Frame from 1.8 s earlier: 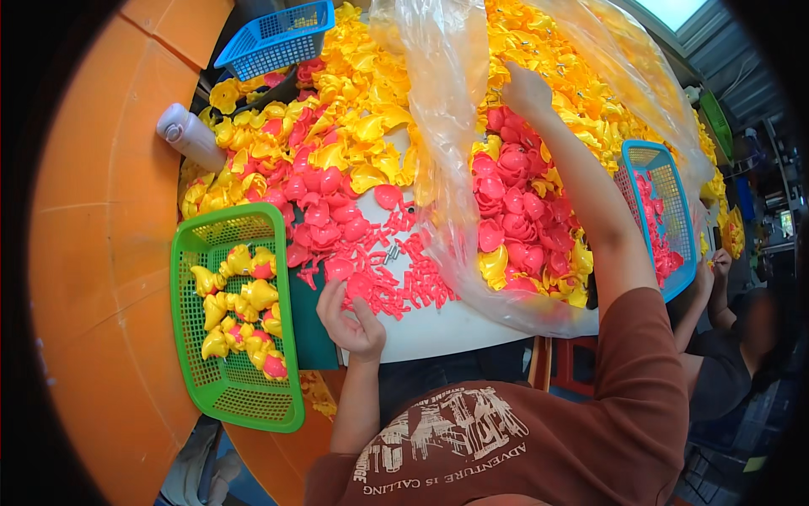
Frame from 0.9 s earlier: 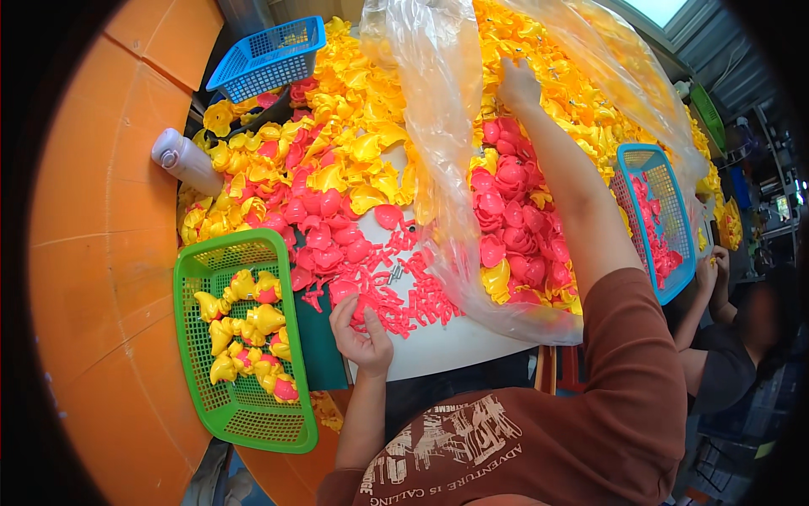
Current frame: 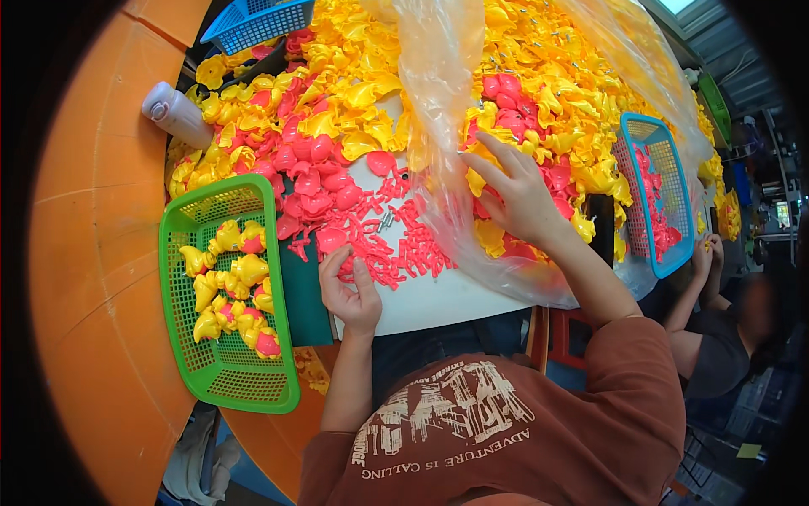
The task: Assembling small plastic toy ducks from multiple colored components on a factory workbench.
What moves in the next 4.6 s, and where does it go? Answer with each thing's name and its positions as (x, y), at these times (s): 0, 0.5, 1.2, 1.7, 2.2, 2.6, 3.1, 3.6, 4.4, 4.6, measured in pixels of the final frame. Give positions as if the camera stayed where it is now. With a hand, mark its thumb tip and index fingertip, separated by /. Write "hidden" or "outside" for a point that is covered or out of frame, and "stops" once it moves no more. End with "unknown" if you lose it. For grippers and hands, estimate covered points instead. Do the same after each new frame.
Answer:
yellow toy half-shell: hidden (418, 219) (377, 261) (384, 254) hidden hidden hidden hidden hidden hidden
yellow toy half-shell with metal pin: hidden hidden (485, 166) (505, 156) (450, 170) (339, 251) (348, 254) (365, 260) (362, 264) (337, 258)
small pink ridged strip: hidden hidden hidden hidden hidden hidden hidden (375, 238) (362, 250) hidden
left hand: (355, 261)/(346, 248) (375, 231)/(390, 216) (375, 263)/(371, 247) (381, 253)/(373, 237) (433, 231)/(430, 213) (339, 253)/(335, 236) (346, 253)/(342, 241) (358, 256)/(363, 239) (364, 261)/(362, 247) (340, 259)/(334, 246)
right hand: (498, 183)/(472, 157) (445, 235)/(431, 228) (399, 241)/(393, 226) (499, 152)/(501, 141) (477, 192)/(473, 181) (397, 229)/(390, 218) (376, 214)/(369, 208) (391, 240)/(379, 231) (371, 256)/(368, 246) (345, 212)/(353, 193)

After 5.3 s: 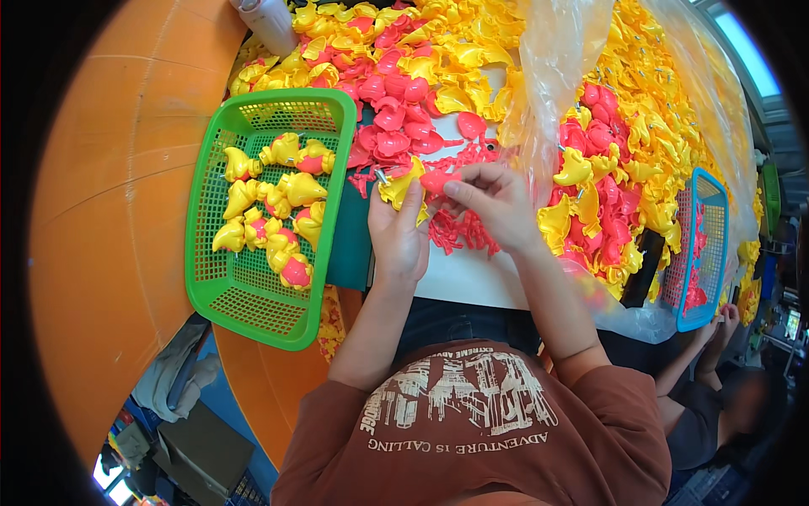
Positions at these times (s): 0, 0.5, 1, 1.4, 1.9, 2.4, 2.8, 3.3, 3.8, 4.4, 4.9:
yellow toy half-shell with metal pin: (402, 187) (440, 192) (456, 192) (458, 190) (455, 198) (416, 200) (424, 207) (417, 201) (438, 219) (442, 215) (448, 209)
pink toy belly piece: (436, 181) (448, 190) (443, 200) (446, 202) (439, 210) (398, 211) (404, 212) (398, 207) (430, 215) stops
yellow toy half-shell: hidden hidden hidden hidden (457, 98) (452, 97) (471, 182) (475, 115) (452, 198) (449, 208) (456, 202)
pink toy belly piece: hidden hidden hidden hidden hidden hidden (447, 149) (452, 102) stops
left hand: (414, 182)/(404, 169) (393, 178)/(438, 161) (400, 181)/(448, 161) (403, 181)/(450, 159) (409, 185)/(452, 167) (370, 188)/(416, 177) (378, 184)/(422, 179) (374, 184)/(418, 178) (402, 181)/(443, 176) (395, 188)/(432, 176) (456, 214)/(446, 181)
right hand: (451, 184)/(448, 181) (467, 212)/(463, 202) (462, 219)/(459, 209) (463, 222)/(461, 213) (459, 232)/(457, 219) (446, 115)/(449, 100) (468, 159)/(444, 130) (474, 115)/(474, 88) (458, 183)/(448, 156) (447, 247)/(444, 188) (459, 243)/(459, 161)

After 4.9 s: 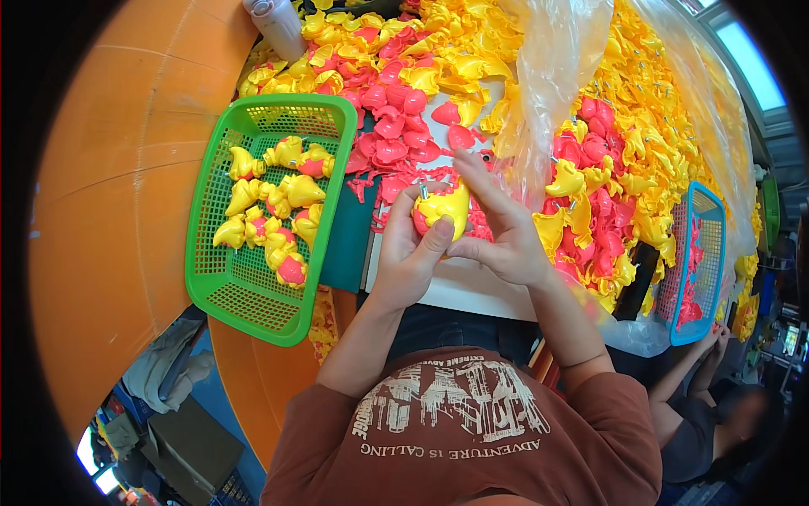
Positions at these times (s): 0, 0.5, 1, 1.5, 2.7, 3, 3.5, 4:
pink toy belly piece: (421, 223) (425, 231) (433, 225) (447, 228) hidden hidden hidden hidden
yellow toy half-shell: (446, 207) (450, 211) (451, 209) (458, 210) (285, 213) stops
yellow toy half-shell with metal pin: (566, 180) (566, 180) (566, 180) (566, 180) (463, 206) (398, 202) (427, 218) (432, 224)
left hand: (446, 219)/(439, 189) (459, 232)/(447, 189) (460, 227)/(439, 186) (463, 230)/(441, 193) (432, 190)/(448, 178) (396, 199)/(392, 189) (423, 202)/(418, 191) (426, 208)/(424, 196)
right hand: (448, 247)/(451, 169) (466, 245)/(458, 168) (474, 181)/(455, 176) (474, 175)/(455, 179) (471, 206)/(474, 161) (462, 175)/(455, 166) (440, 198)/(436, 188) (442, 206)/(441, 195)

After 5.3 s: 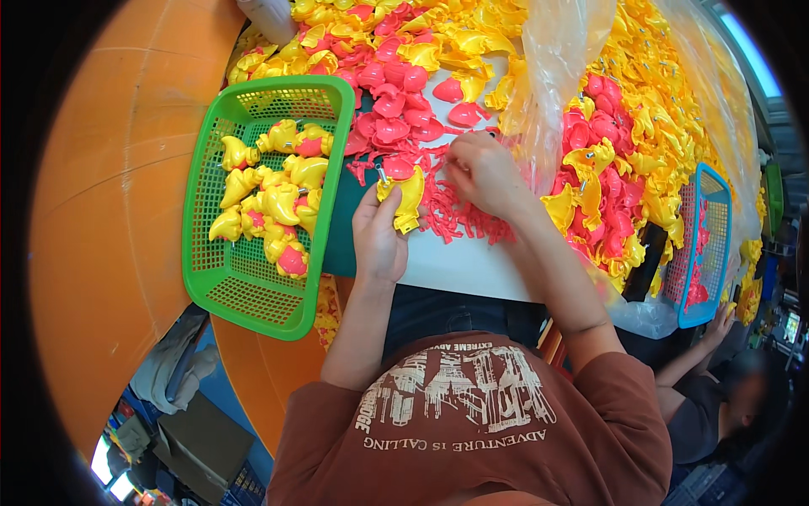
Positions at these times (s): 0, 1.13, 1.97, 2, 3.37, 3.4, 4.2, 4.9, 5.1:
yellow toy half-shell with metal pin: (404, 197) (412, 196) (406, 202) (406, 203) (433, 183) (432, 183) (423, 179) (408, 181) (409, 178)
pink toy belly piece: (398, 167) (398, 167) (416, 174) (417, 175) (422, 200) (421, 200) (406, 189) (391, 190) (395, 188)
yellow toy half-shell: (471, 87) (471, 87) (471, 87) (471, 87) (471, 87) (471, 87) (471, 87) (459, 90) (444, 135)
left hand: (394, 187)/(400, 177) (406, 184)/(412, 173) (394, 179)/(401, 164) (395, 177)/(401, 162) (384, 179)/(431, 152) (385, 180)/(432, 153) (376, 169)/(422, 153) (360, 174)/(401, 159) (365, 171)/(404, 155)
right hand: (456, 169)/(451, 159) (455, 170)/(453, 162) (437, 190)/(430, 179) (436, 195)/(430, 183) (441, 215)/(437, 204) (441, 216)/(437, 205) (323, 282)/(300, 235) (471, 102)/(455, 76) (466, 128)/(454, 100)

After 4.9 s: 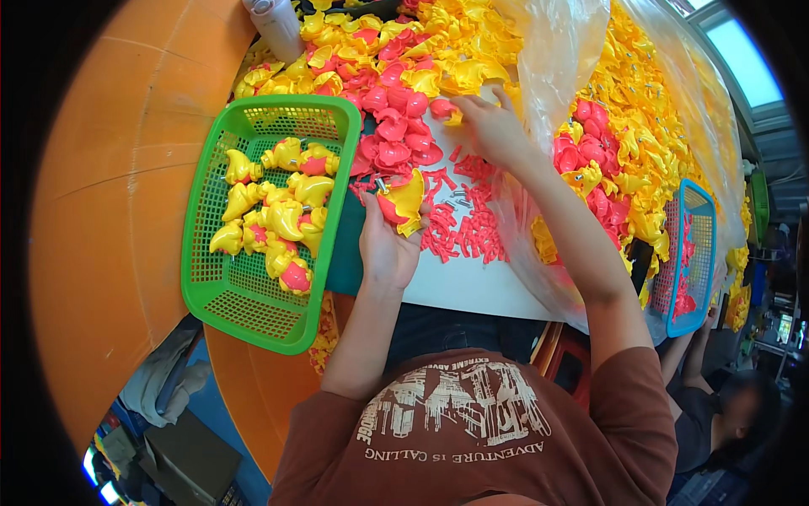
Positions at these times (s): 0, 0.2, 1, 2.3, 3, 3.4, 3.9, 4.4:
yellow toy half-shell with metal pin: (407, 201) (408, 198) (429, 212) (457, 200) (461, 197) (452, 198) (434, 198) (433, 196)
pink toy belly piece: (389, 210) (394, 209) (418, 214) (454, 206) (462, 209) (451, 213) (418, 213) (418, 213)
yellow toy half-shell: (456, 115) (443, 158) (444, 206) (471, 195) (472, 190) (461, 190) (444, 188) (439, 190)
left hand: (362, 193)/(400, 180) (367, 191)/(404, 176) (385, 195)/(423, 174) (451, 222)/(426, 184) (461, 213)/(446, 180) (462, 220)/(436, 186) (445, 213)/(419, 176) (431, 213)/(418, 177)
right hand: (467, 127)/(453, 102) (465, 152)/(453, 125) (442, 233)/(444, 183) (485, 164)/(461, 167) (483, 151)/(450, 161) (488, 144)/(442, 157) (464, 174)/(437, 147) (444, 221)/(432, 152)

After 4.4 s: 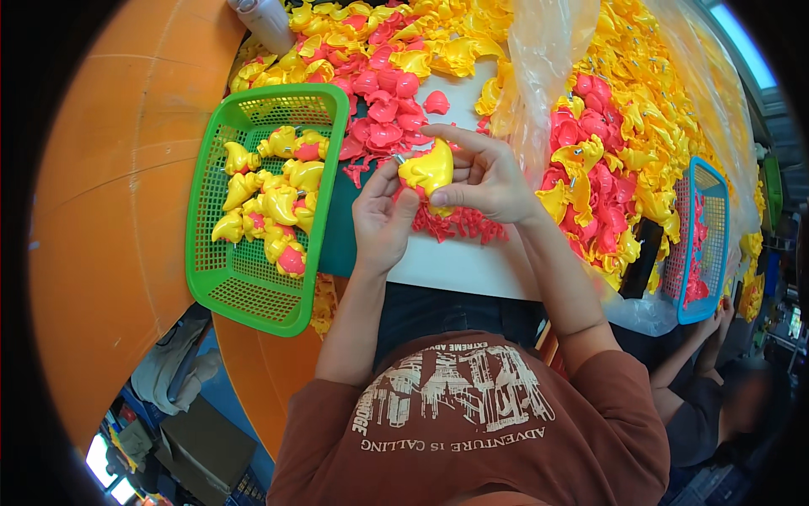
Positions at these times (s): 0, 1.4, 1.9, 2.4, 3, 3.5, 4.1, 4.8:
yellow toy half-shell with metal pin: (423, 175) (442, 184) (451, 215) (445, 260) (451, 277) (315, 205) hidden hidden
pink toy belly piece: (411, 194) hidden (430, 222) hidden hidden hidden hidden hidden
yellow toy half-shell: (429, 168) (447, 193) (455, 224) (447, 272) (455, 286) (321, 200) hidden hidden
small pink ridged strip: hidden (453, 177) (464, 205) hidden hidden hidden hidden hidden
left hand: (421, 192)/(409, 157) (442, 199)/(432, 166) (437, 229)/(441, 192) (417, 250)/(442, 235) (420, 260)/(450, 252) (310, 200)/(301, 186) (429, 192)/(430, 191) (408, 166)/(407, 164)
right hand: (434, 199)/(421, 131) (492, 136)/(446, 169) (455, 210)/(437, 188) (436, 253)/(431, 247) (454, 271)/(474, 278) (458, 215)/(441, 201) (761, 386)/(714, 368) (599, 151)/(607, 125)

